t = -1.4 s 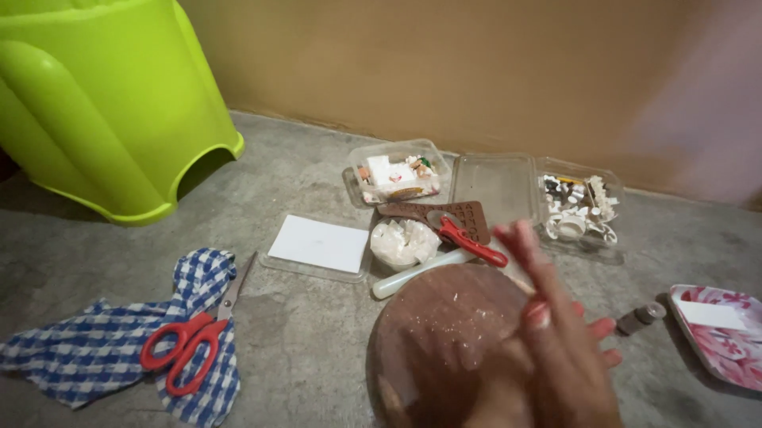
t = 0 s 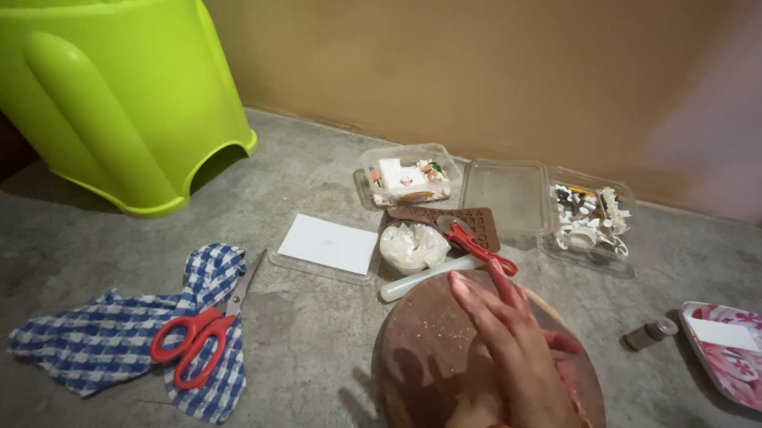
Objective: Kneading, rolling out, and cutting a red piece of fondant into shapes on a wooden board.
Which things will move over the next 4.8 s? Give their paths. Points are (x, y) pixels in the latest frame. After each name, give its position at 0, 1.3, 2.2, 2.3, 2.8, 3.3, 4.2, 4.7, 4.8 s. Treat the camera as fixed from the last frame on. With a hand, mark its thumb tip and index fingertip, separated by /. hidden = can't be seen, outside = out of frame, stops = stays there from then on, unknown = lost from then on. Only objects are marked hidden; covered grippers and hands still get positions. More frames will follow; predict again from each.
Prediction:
red fondant: hidden (488, 336) (456, 319) stops
left hand: (473, 299)/(560, 310) (418, 297)/(459, 311) (339, 153)/(356, 153) (343, 132)/(357, 134) (392, 151)/(409, 148) (392, 169)/(405, 166) (381, 226)/(382, 238) (416, 265)/(415, 267) (408, 273)/(409, 275)
right hand: (472, 362)/(461, 288) (525, 347)/(513, 333) (418, 221)/(415, 210) (401, 217)/(397, 214) (402, 244)/(407, 240) (390, 235)/(394, 227) (444, 230)/(441, 233) (511, 320)/(513, 319) (500, 323)/(510, 327)

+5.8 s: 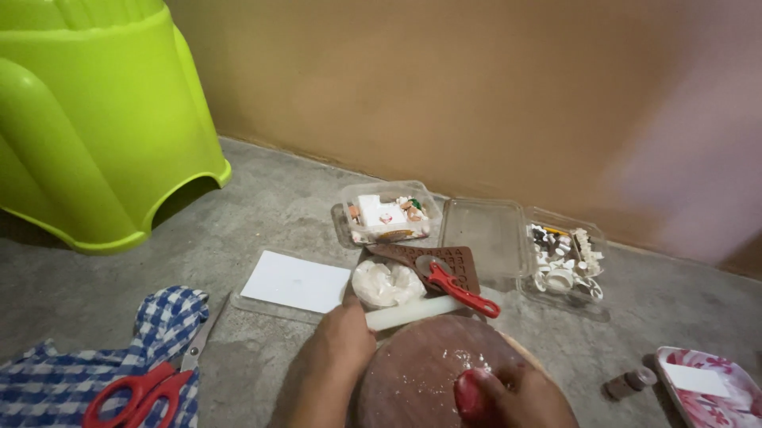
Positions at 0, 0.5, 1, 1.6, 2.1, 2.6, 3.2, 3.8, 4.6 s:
red fondant: (473, 394) (483, 403) (483, 388) (483, 373) (493, 389) (498, 424) (509, 377) (486, 389) (506, 380)
white rolling pin: (407, 314) (476, 324) outside (475, 388) (483, 373) (471, 426) outside outside outside
left hand: (369, 324)/(355, 310) (413, 287)/(397, 302) (434, 360)/(422, 379) (410, 339)/(398, 312) (458, 326)/(446, 278) (458, 401)/(428, 372) (465, 390)/(431, 368) (470, 370)/(474, 366) (490, 351)/(505, 366)
right hand: (475, 382)/(485, 380) (450, 336)/(451, 286) outside/(471, 377) (508, 354)/(513, 328) (506, 335)/(512, 296) (511, 416)/(502, 372) (525, 362)/(521, 367) (495, 385)/(500, 359) (498, 385)/(493, 363)

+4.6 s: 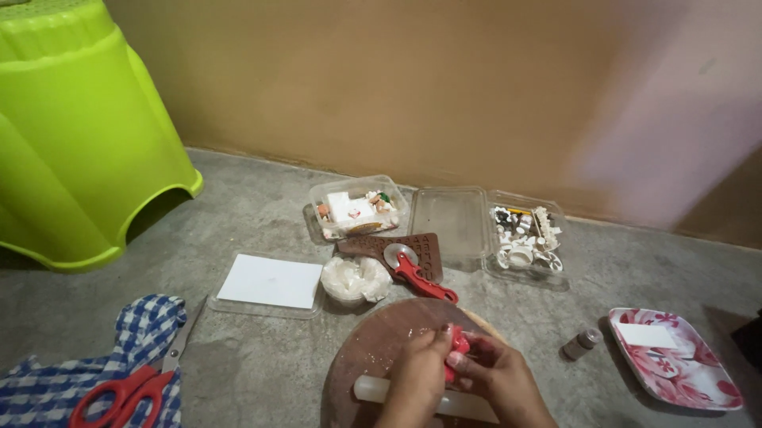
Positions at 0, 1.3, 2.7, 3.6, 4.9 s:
red fondant: (456, 351) (445, 339) (470, 336) (458, 339) hidden
left hand: (445, 328)/(462, 341) (439, 331)/(437, 317) (441, 306)/(461, 296) (395, 295)/(426, 306) (437, 298)/(484, 295)
right hand: (456, 358)/(454, 339) (467, 337)/(453, 316) (487, 320)/(467, 319) (467, 331)/(452, 320) (410, 318)/(407, 266)

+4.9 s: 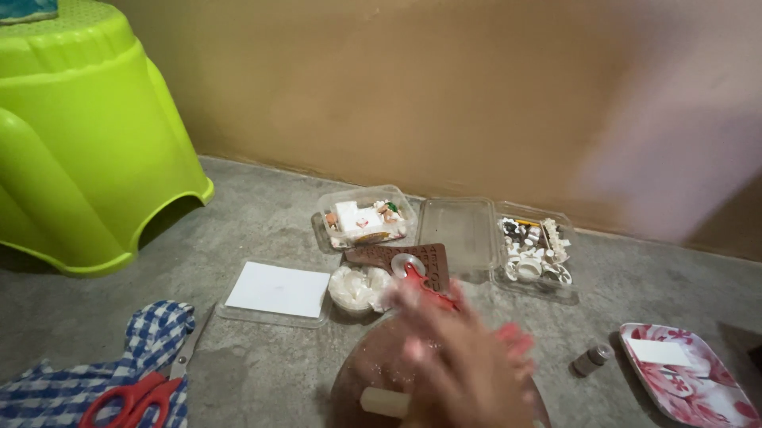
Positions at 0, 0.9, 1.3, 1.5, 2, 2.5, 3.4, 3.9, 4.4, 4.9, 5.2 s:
red fondant: hidden hidden hidden (469, 386) (458, 392) (455, 391) (463, 398) (461, 400) (458, 401) (463, 395) (468, 392)
white rolling pin: (393, 404) (393, 404) (393, 404) (393, 404) (431, 420) (453, 409) (458, 394) outside outside (463, 426) (464, 389)
left hand: (446, 311)/(493, 309) (437, 292)/(526, 296) (413, 327)/(488, 317) (418, 296)/(510, 311) (403, 366)/(382, 361) (398, 363)/(378, 393) (423, 345)/(405, 312) outside/(399, 378) outside/(414, 416) outside/(415, 396) (428, 354)/(396, 328)
right hand: (421, 331)/(418, 279) (408, 325)/(406, 248) (394, 371)/(388, 283) (470, 327)/(445, 273) (466, 382)/(467, 375) (498, 380)/(501, 377) (484, 360)/(493, 324) (486, 411)/(491, 377) (459, 386)/(469, 371) (512, 392)/(513, 382) (499, 347)/(504, 322)

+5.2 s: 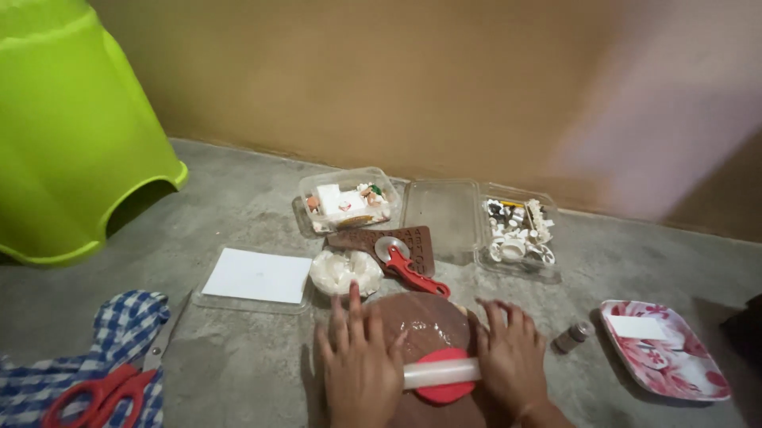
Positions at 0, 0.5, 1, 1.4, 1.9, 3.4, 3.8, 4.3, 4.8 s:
red fondant: (444, 374) (447, 372) (451, 398) (452, 399) (447, 381) (439, 378) (448, 395) (445, 374) (448, 319)
white rolling pin: (438, 373) (439, 369) (432, 412) outside (449, 417) outside outside (454, 417) (447, 398)
left hand: (403, 337)/(371, 310) (405, 333)/(383, 297) (426, 419)/(382, 361) (393, 404)/(380, 397) (393, 391)/(381, 393) outside/(405, 399) outside/(412, 403) outside/(410, 395) (406, 281)/(380, 246)
right hand: (478, 328)/(483, 302) (476, 328)/(479, 297) (463, 418)/(465, 350) (457, 383)/(448, 382) (495, 350)/(490, 346) (450, 369)/(452, 339) (449, 381)/(453, 367) (494, 369)/(497, 358) (470, 267)/(480, 250)

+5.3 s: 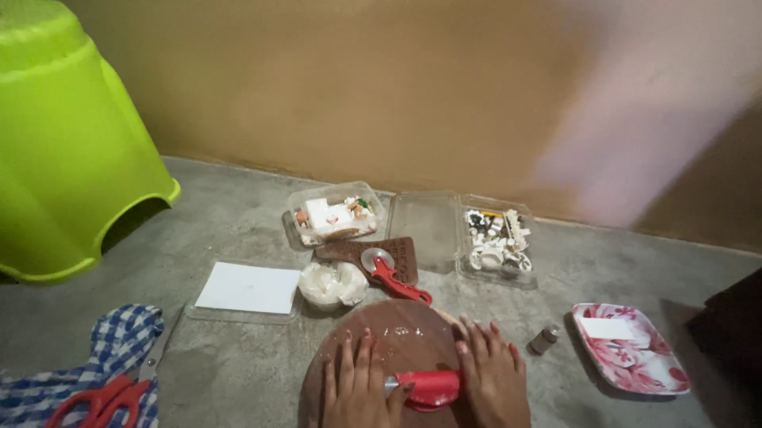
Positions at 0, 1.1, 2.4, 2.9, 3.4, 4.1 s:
red fondant: (429, 388) (450, 362) (433, 361) (424, 357) (423, 374) (417, 346)
white rolling pin: (417, 382) (433, 389) (431, 346) (418, 382) (424, 411) (425, 365)
left hand: (403, 379)/(370, 340) (398, 398)/(388, 355) (399, 311)/(377, 280) (392, 389)/(369, 354) (398, 402)/(390, 390) (404, 380)/(378, 351)
right hand: (463, 360)/(466, 325) (460, 337)/(465, 337) (459, 304)/(471, 287) (453, 365)/(455, 332) (423, 359)/(429, 342) (457, 326)/(461, 317)

